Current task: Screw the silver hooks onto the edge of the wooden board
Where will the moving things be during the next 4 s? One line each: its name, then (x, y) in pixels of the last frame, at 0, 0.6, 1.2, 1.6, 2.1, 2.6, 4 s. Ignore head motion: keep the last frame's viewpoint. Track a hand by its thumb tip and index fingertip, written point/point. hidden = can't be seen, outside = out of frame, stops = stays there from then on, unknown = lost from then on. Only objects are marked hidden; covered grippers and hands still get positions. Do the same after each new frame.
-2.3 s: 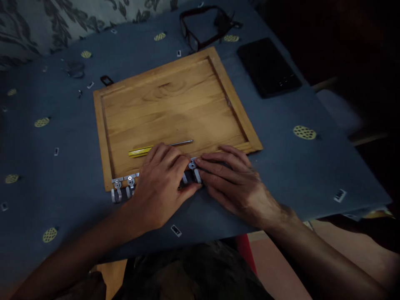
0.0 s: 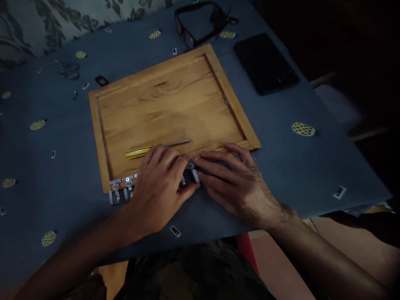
left hand: (192, 179)/(187, 169) (193, 179)/(187, 165) (189, 182)/(182, 163) (189, 183)/(178, 167) (191, 185)/(179, 167) (191, 181)/(185, 165) (186, 175)/(186, 167)
right hand: (203, 179)/(194, 177) (203, 178)/(193, 178) (203, 180)/(192, 178) (199, 183)/(193, 175) stops

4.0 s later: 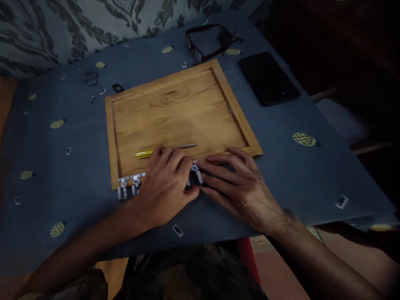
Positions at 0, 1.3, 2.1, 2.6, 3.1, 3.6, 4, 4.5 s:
small metal screw: hidden hidden hidden hidden (91, 103) (156, 140) (191, 161) (193, 162)
left hand: (191, 176)/(191, 169) (162, 155)/(162, 148) (120, 123)/(124, 124) (92, 105)/(86, 101) (94, 101)/(87, 98) (150, 139)/(151, 141) (186, 161)/(188, 168) (190, 160)/(188, 168)

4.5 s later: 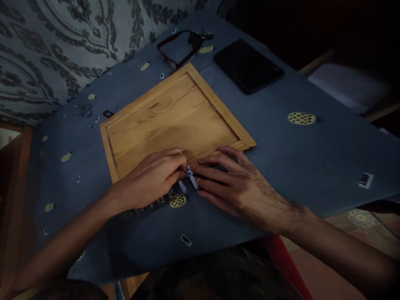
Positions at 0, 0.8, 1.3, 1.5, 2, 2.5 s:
left hand: (181, 169)/(181, 177) (186, 169)/(183, 176) (187, 168)/(182, 174) (161, 159)/(159, 161) (149, 169)/(151, 163) (140, 169)/(140, 165)

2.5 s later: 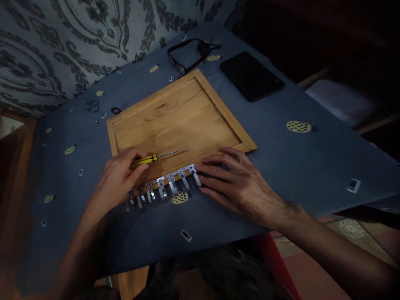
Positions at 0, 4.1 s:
yellow and black screwdriver: (155, 157) (166, 174)
left hand: (146, 164)/(146, 160) (167, 177)/(166, 163)

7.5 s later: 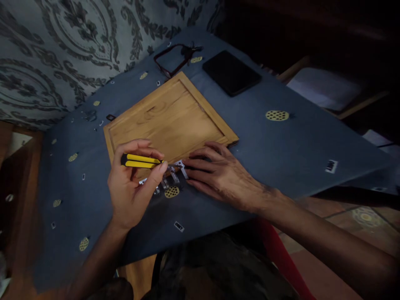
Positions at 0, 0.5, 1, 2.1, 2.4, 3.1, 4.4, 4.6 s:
left hand: (164, 162)/(151, 146) (164, 161)/(148, 143) (153, 160)/(135, 137) (165, 163)/(157, 157) (164, 163)/(151, 152) (161, 163)/(152, 149) (163, 163)/(153, 149) (166, 164)/(158, 156)

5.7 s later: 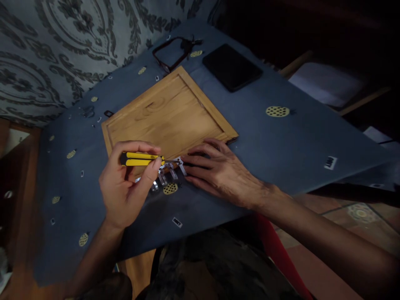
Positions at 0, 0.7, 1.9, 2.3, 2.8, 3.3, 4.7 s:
yellow and black screwdriver: (151, 160) (156, 156) (145, 156) (148, 157) (153, 157) (146, 154) (155, 153)
left hand: (158, 158)/(154, 150) (166, 157)/(160, 152) (155, 157)/(142, 141) (158, 158)/(147, 144) (161, 159)/(154, 147) (157, 158)/(146, 147) (158, 157)/(156, 152)

